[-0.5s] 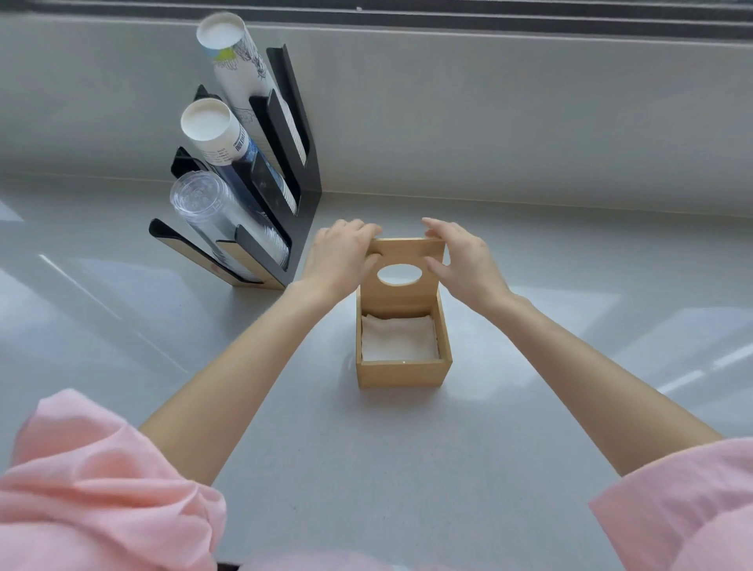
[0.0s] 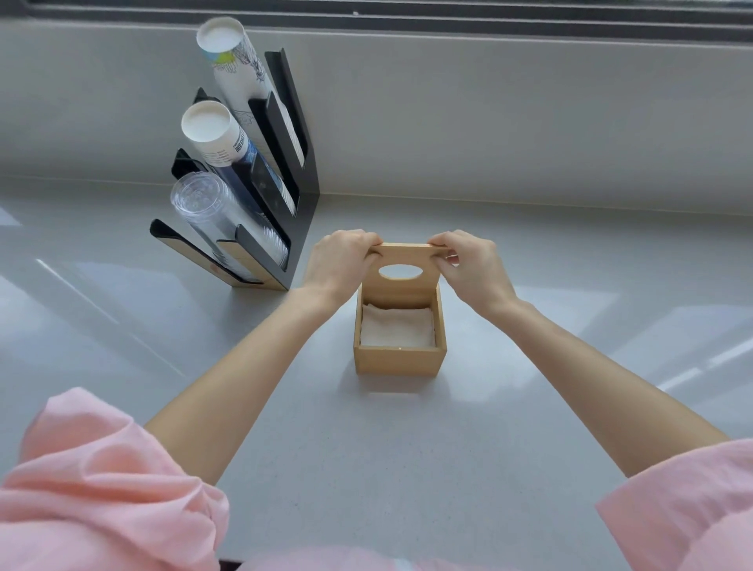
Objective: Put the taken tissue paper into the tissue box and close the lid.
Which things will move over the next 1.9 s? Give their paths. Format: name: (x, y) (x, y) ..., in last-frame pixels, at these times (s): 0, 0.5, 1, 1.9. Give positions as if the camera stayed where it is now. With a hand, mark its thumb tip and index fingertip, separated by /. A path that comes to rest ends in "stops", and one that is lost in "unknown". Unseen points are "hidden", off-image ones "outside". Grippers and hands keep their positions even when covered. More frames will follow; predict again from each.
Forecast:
wooden tissue box with hinged lid: (400, 311) (399, 329) stops
left hand: (375, 246)/(376, 248) (370, 319)/(380, 308) (370, 349)/(380, 335) (368, 349)/(377, 338)
right hand: (438, 256)/(426, 246) (443, 320)/(428, 308) (440, 348)/(425, 332) (434, 353)/(420, 337)

